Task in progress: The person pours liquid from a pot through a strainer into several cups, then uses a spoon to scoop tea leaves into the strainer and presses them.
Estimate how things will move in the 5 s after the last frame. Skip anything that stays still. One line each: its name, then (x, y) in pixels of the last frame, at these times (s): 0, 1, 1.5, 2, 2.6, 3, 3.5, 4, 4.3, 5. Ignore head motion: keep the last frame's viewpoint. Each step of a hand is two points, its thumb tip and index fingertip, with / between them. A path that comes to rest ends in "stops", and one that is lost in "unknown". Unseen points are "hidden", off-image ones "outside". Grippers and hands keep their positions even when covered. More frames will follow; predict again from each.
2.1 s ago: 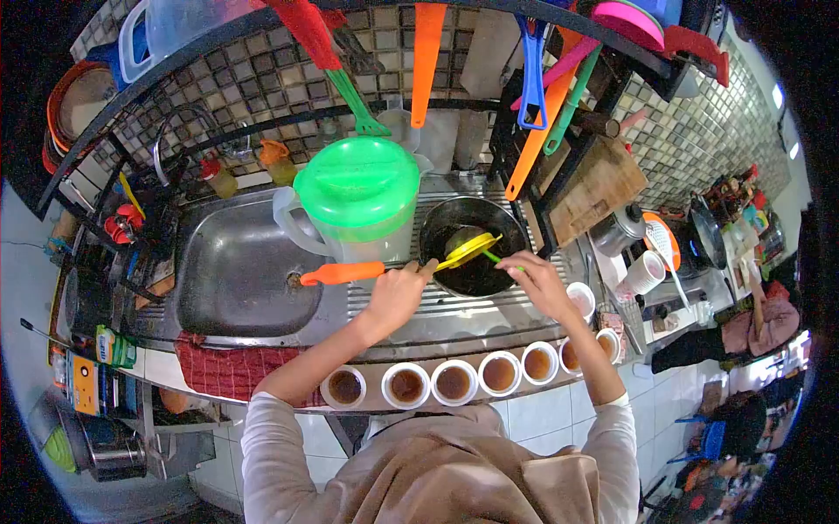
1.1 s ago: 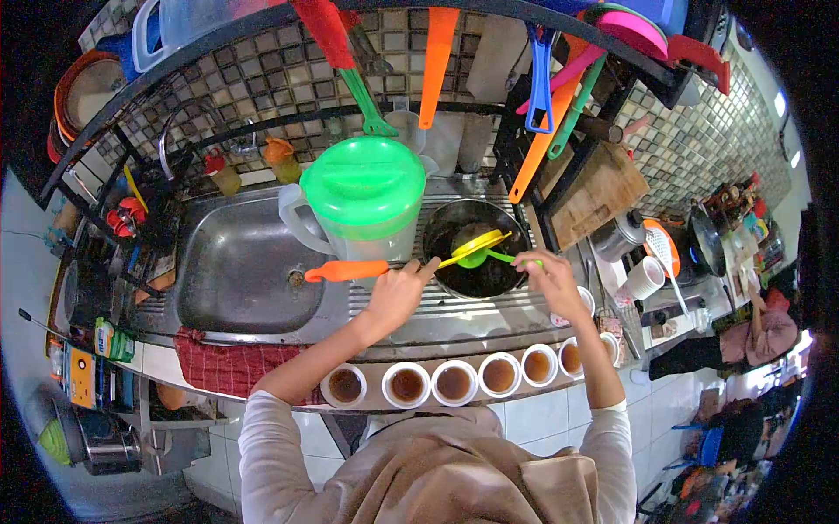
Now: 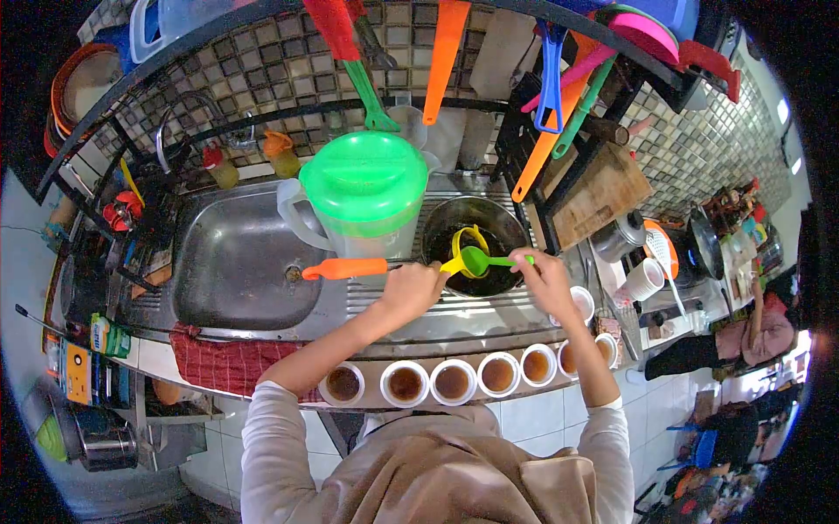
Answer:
yellow tea strainer: (465, 252) (468, 257) (465, 256) (465, 255) (474, 244) (458, 252) (473, 252) (478, 244) (474, 248) (455, 236)
small green plastic ladle: (488, 261) (506, 248) (488, 256) (489, 259) (500, 256) (490, 264) (506, 255) (501, 250) (516, 244) (495, 266)
left hand: (448, 276)/(433, 273) (450, 281)/(433, 275) (445, 283)/(433, 277) (445, 283)/(434, 276) (427, 283)/(439, 260) (422, 290)/(434, 273) (439, 274)/(438, 262) (412, 269)/(422, 263) (410, 268)/(418, 277) (406, 263)/(416, 280)
right hand: (520, 258)/(516, 257) (523, 257)/(522, 252) (517, 263)/(514, 259) (518, 258)/(513, 256) (516, 260)/(513, 257) (520, 257)/(512, 262) (534, 258)/(529, 258) (533, 259)/(526, 258) (537, 256)/(531, 254) (526, 258)/(522, 257)

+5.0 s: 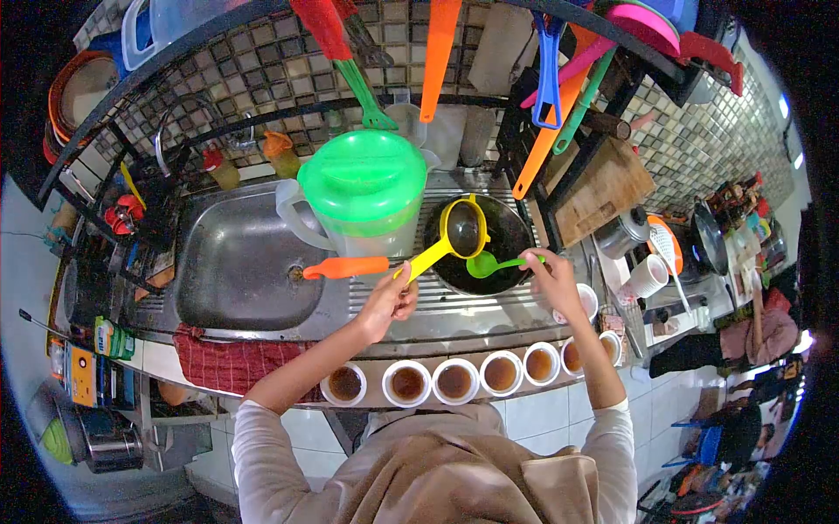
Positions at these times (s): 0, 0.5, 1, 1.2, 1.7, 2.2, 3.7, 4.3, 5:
yellow tea strainer: (455, 234) (452, 235) (453, 237) (460, 241) (467, 242) (470, 239) (459, 260) stops
small green plastic ladle: (497, 265) (497, 267) (502, 260) (502, 244) (493, 241) (504, 239) (503, 278) stops
left hand: (406, 262)/(417, 280) (408, 263)/(419, 276) (409, 266)/(423, 265) (412, 267)/(424, 265) (421, 276)/(429, 262) (425, 279)/(433, 263) (335, 394)/(319, 342) (370, 407)/(362, 360) (378, 408)/(367, 358)
right hand: (528, 256)/(524, 255) (526, 258)/(522, 258) (546, 245)/(536, 248) (548, 241)/(538, 241) (526, 264)/(518, 255) (534, 259)/(526, 253) (532, 379)/(530, 366) (492, 450)/(494, 437) (479, 461)/(481, 450)

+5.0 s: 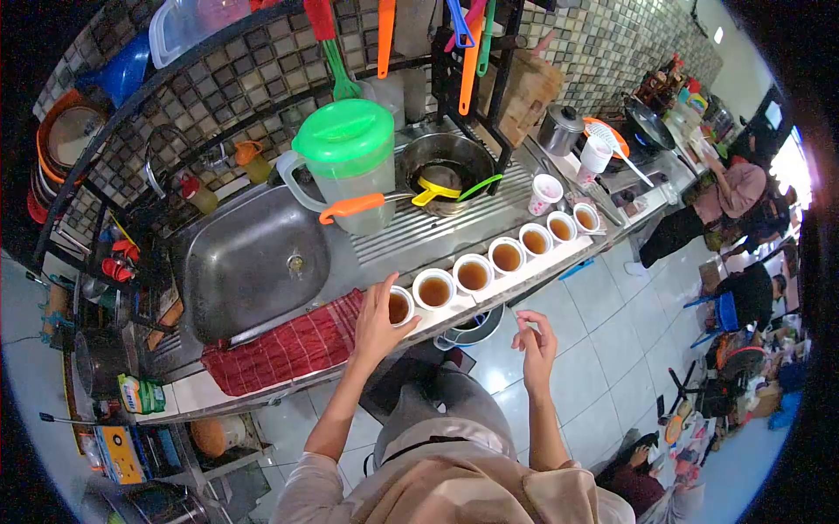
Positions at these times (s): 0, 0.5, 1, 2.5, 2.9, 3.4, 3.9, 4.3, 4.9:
left hand: (419, 318)/(394, 273) (419, 312)/(381, 270) (576, 237)/(565, 217) unknown
right hand: (523, 326)/(521, 316) (560, 280)/(557, 271) (568, 193)/(564, 181) (551, 197)/(551, 185) (551, 197)/(547, 179) stops

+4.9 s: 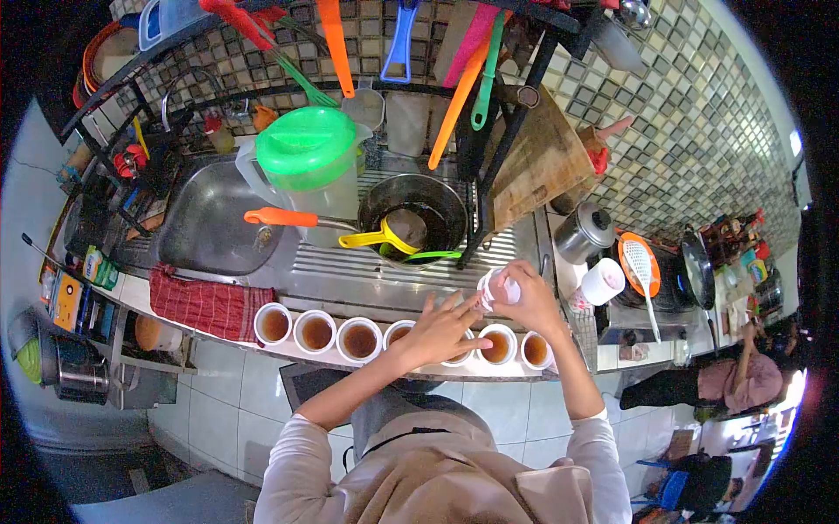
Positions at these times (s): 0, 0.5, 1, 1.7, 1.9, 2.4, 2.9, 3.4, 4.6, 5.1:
empty white patterned plastic cup: (502, 287) (510, 282) (454, 270) (202, 376) (196, 377) (222, 363) (214, 359) (197, 328) (227, 314) (227, 314)
left hand: (487, 346)/(477, 312) (474, 352)/(468, 318) (388, 356)/(380, 323) (217, 394)/(191, 359) (214, 394)/(192, 360) (228, 384)/(209, 339) (215, 379)/(201, 329) (130, 287)/(130, 287) (162, 296)/(165, 297) (196, 388)/(208, 369)
right hand: (493, 306)/(505, 278) (500, 302)/(513, 278) (450, 303)/(467, 276) (202, 400)/(192, 371) (195, 402)/(188, 369) (233, 391)/(245, 355) (223, 378)/(223, 342) (192, 341)/(201, 315) (213, 327)/(236, 315) (222, 377)/(231, 360)

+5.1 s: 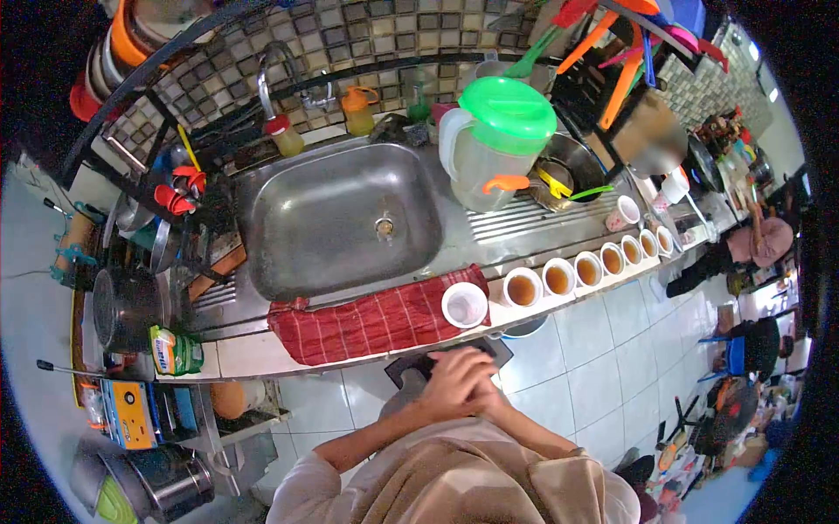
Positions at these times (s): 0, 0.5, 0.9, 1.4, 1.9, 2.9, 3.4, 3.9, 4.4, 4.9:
left hand: (493, 396)/(493, 368) (537, 414)/(539, 355) (508, 400)/(522, 388) (520, 385)/(518, 392) (537, 363)/(542, 356) (638, 277)/(640, 258) (676, 296)/(668, 266) (667, 307)/(660, 293) (650, 312)/(642, 313) (603, 271)/(607, 274)
right hand: (470, 378)/(459, 358) (539, 382)/(544, 341) (477, 412)/(479, 395) (504, 380)/(482, 385) (563, 337)/(550, 364) (655, 253)/(658, 240) (679, 290)/(676, 260) (690, 304)/(690, 272) (635, 329)/(645, 294) (620, 258)/(619, 248)

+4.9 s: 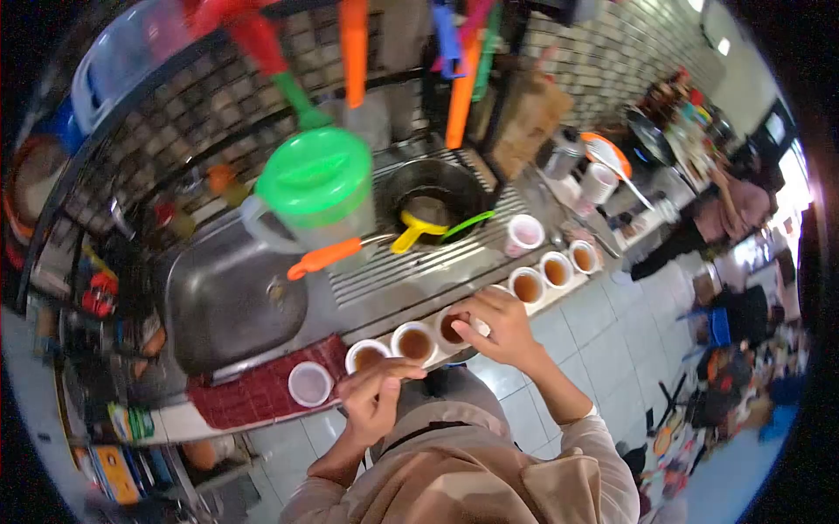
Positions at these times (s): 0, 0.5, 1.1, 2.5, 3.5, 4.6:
white plastic cup of tea: (368, 358) (368, 358) (364, 360) (491, 248) stops
left hand: (393, 373)/(415, 367) (292, 391)/(313, 384) (297, 382)/(316, 377) (315, 375)/(333, 373) (326, 379)/(343, 377) (332, 377)/(348, 375)
right hand: (458, 331)/(462, 315) (386, 386)/(350, 339) (383, 378)/(348, 343) (488, 265)/(496, 231) stops

